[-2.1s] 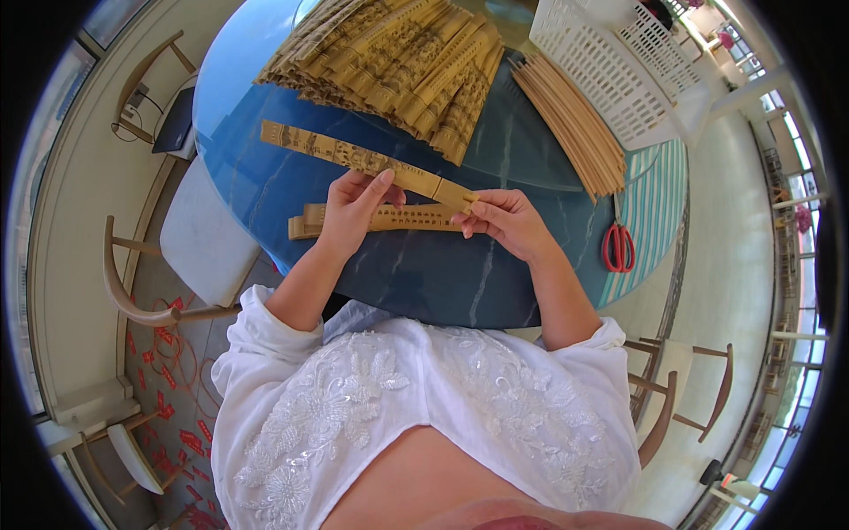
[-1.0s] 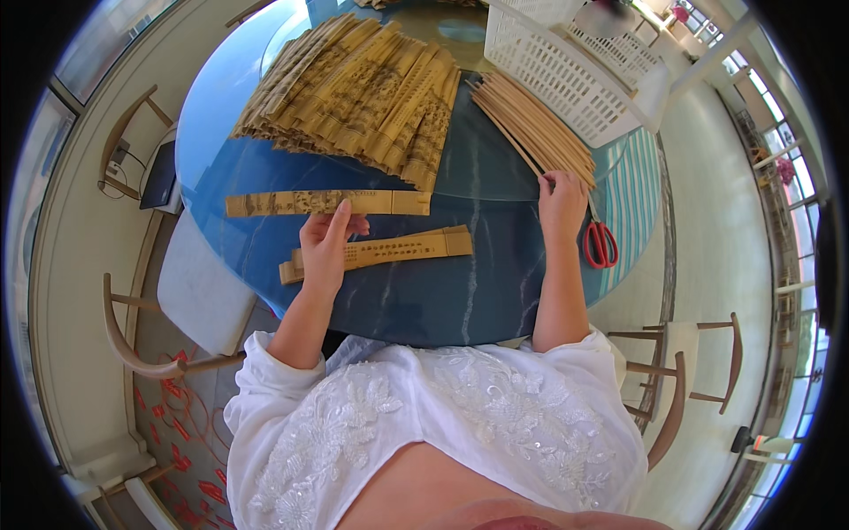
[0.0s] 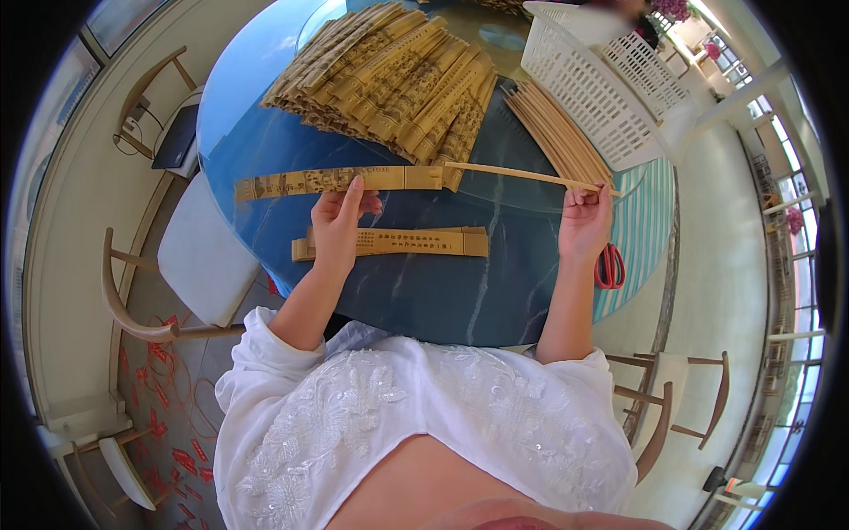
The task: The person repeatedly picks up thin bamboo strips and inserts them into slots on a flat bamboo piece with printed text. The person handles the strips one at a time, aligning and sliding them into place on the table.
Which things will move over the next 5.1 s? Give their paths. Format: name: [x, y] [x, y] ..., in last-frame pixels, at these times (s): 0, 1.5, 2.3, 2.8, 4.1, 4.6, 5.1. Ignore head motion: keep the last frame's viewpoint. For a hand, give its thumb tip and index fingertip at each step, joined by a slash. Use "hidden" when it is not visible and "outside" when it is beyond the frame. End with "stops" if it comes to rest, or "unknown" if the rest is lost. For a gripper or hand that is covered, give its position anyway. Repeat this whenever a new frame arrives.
printed brown paper sleeve: [338, 180] [349, 184] [370, 196] [369, 198] [374, 200] stops
thin bamboo stick: [533, 175] [471, 181] [467, 215] hidden hidden hidden hidden
left hand: [354, 181]/[365, 184] [361, 187]/[374, 190] [385, 202]/[397, 207] [389, 205]/[400, 210] [393, 209]/[404, 212] stops
right hand: [612, 189]/[598, 184] [540, 186]/[532, 183] [486, 218]/[469, 208] [472, 221]/[458, 211] stops

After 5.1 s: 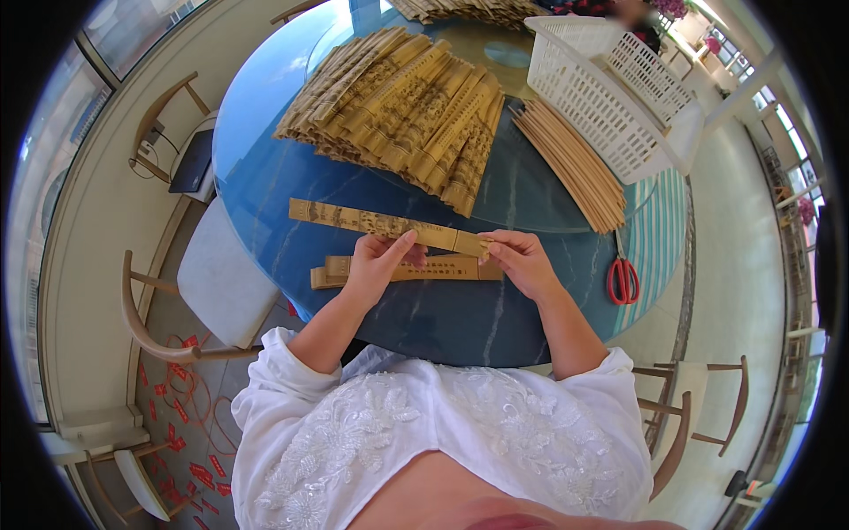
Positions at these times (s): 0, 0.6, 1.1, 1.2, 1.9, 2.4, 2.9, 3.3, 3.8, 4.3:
printed brown paper sleeve: [390, 227] [390, 228] [393, 229] [393, 228] [417, 222] [440, 218] [484, 216] [441, 132] [423, 112] [419, 107]
left hand: [408, 233]/[420, 243] [409, 234]/[421, 244] [405, 231]/[416, 238] [405, 231]/[416, 238] [384, 219]/[396, 223] [363, 212]/[378, 213] [403, 229]/[408, 237] [370, 195]/[386, 194] [367, 161]/[382, 158] [368, 150]/[375, 150]
right hand: [489, 248]/[476, 236] [490, 246]/[476, 235] [493, 249]/[477, 238] [491, 250]/[476, 239] [525, 222]/[509, 214] [547, 207]/[530, 204] [582, 195]/[566, 189] [586, 195]/[568, 182] [571, 194]/[568, 183] [569, 205]/[582, 195]

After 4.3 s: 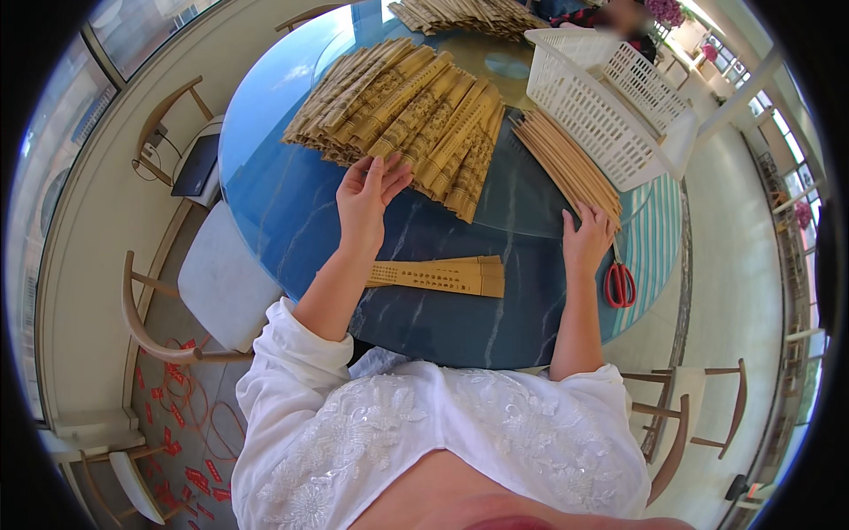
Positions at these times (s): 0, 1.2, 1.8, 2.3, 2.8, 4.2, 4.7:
printed brown paper sleeve: [414, 276] [413, 276] [414, 271] [414, 269] [412, 271] [376, 276] [371, 277]
thin bamboo stick: hidden [550, 168] [558, 176] [566, 172] [558, 189] [533, 239] [533, 239]
left hand: [375, 157]/[381, 157] [423, 291]/[426, 270] [420, 280]/[422, 264] [413, 276]/[416, 264] [407, 276]/[411, 266] [363, 292]/[371, 278] [363, 292]/[365, 278]
right hand: [567, 212]/[579, 202] [579, 205]/[584, 209] [600, 199]/[598, 197] [626, 211]/[618, 209] [619, 212]/[608, 212] [598, 207]/[587, 217] [600, 205]/[589, 213]

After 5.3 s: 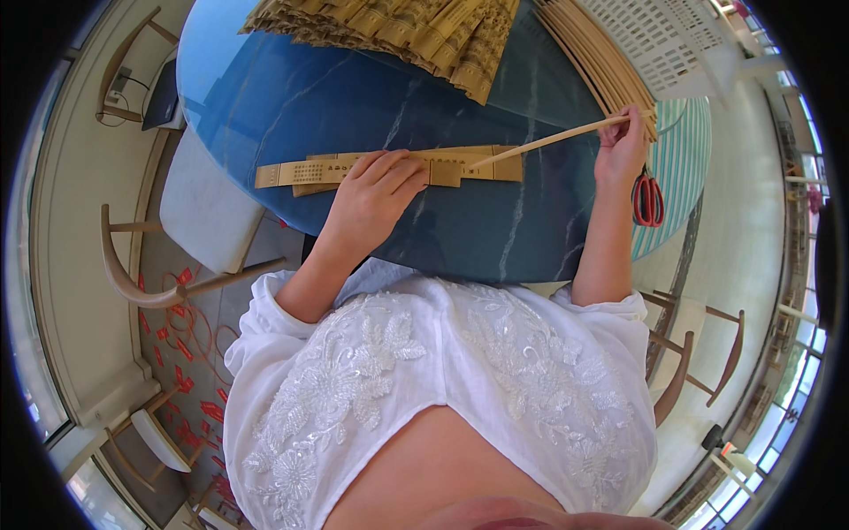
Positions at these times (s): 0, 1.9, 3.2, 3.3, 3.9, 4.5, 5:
printed brown paper sleeve: [358, 171] [358, 162] [360, 176] [360, 175] [382, 154] [382, 143] [391, 147]
thin bamboo stick: [552, 139] [545, 133] [542, 124] [535, 125] [533, 117] [494, 132] hidden
left hand: [412, 190]/[421, 173] [441, 167]/[448, 152] [444, 146]/[443, 138] [445, 146]/[444, 137] [427, 133]/[421, 130] [425, 127]/[418, 126] [436, 139]/[427, 138]
right hand: [635, 105]/[623, 115] [628, 101]/[617, 112] [617, 103]/[600, 110] [606, 102]/[589, 109] [593, 105]/[574, 106] [537, 130]/[527, 125] [497, 153]/[493, 144]

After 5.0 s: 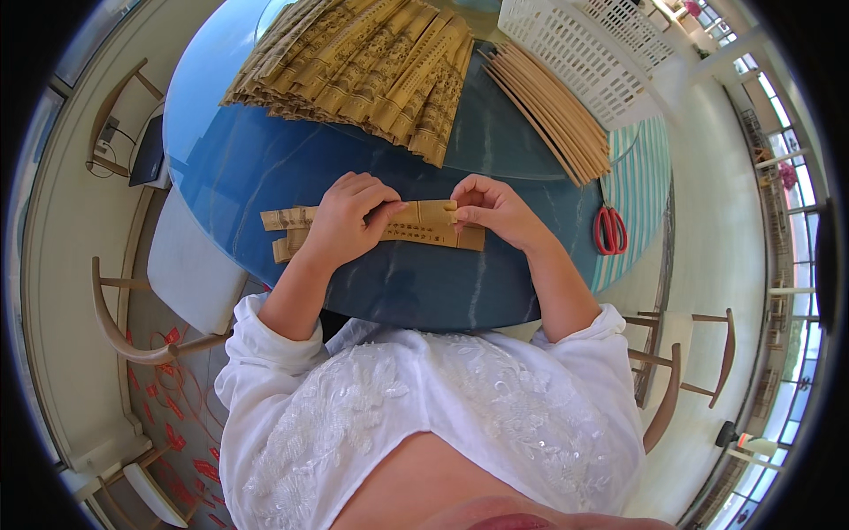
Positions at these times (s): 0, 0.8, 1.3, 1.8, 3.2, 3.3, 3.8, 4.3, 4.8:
printed brown paper sleeve: [359, 215] [352, 208] [348, 207] [347, 206] [339, 200] [339, 200] [352, 208] [360, 209] [444, 170]
thin bamboo stick: hidden [536, 113] [554, 90] [543, 176] [497, 160] [480, 162] hidden hidden hidden
left hand: [399, 204]/[391, 204] [389, 195]/[382, 194] [388, 191]/[381, 192] [387, 192]/[381, 190] [374, 181]/[369, 181] [374, 181]/[368, 181] [395, 198]/[389, 200] [401, 201]/[392, 199] [375, 181]/[356, 187]
right hand: [456, 211]/[452, 202] [557, 152]/[564, 152] [614, 154]/[601, 143] [630, 162]/[606, 168] [581, 149]/[567, 146] [563, 150]/[551, 150] [457, 199]/[449, 193] [457, 198]/[441, 190] [546, 154]/[517, 148]

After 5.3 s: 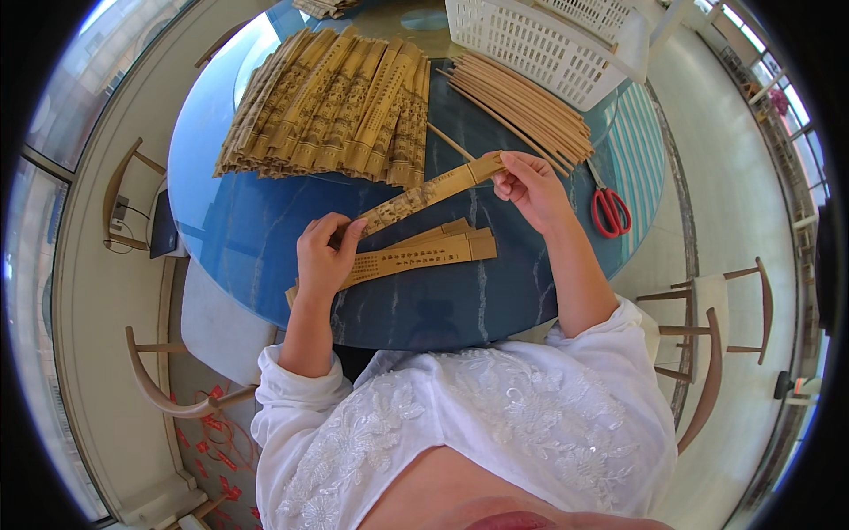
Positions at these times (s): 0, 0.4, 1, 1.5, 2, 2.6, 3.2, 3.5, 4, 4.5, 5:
printed brown paper sleeve: [424, 195] [450, 183] [342, 100] [344, 107] [362, 110] hidden hidden hidden hidden hidden hidden
printed brown paper sleeve: [398, 260] [398, 260] [398, 260] [398, 260] [398, 260] [391, 258] [382, 259] [369, 266] [336, 276] [335, 276] [335, 297]
thin bamboo stick: [462, 151] [462, 151] [482, 164] [483, 165] [479, 143] [521, 150] [517, 155] [511, 153] [413, 166] [419, 211] [423, 206]
left hand: [362, 220]/[350, 227] [369, 232]/[372, 223] [299, 154]/[304, 153] [335, 158]/[324, 154] [361, 168]/[343, 154] [416, 263]/[414, 249] [396, 258]/[390, 256] [372, 260]/[369, 257] [385, 274]/[384, 262] [404, 276]/[404, 265] [394, 263]/[389, 257]
right hand: [510, 153]/[486, 155] [542, 131]/[526, 134] [477, 181]/[480, 162] [492, 178]/[485, 166] [495, 174]/[489, 149] [543, 150]/[527, 136] [548, 157]/[537, 141] [551, 163]/[539, 149] [490, 175]/[477, 154] [483, 197]/[476, 181] [488, 193]/[482, 176]

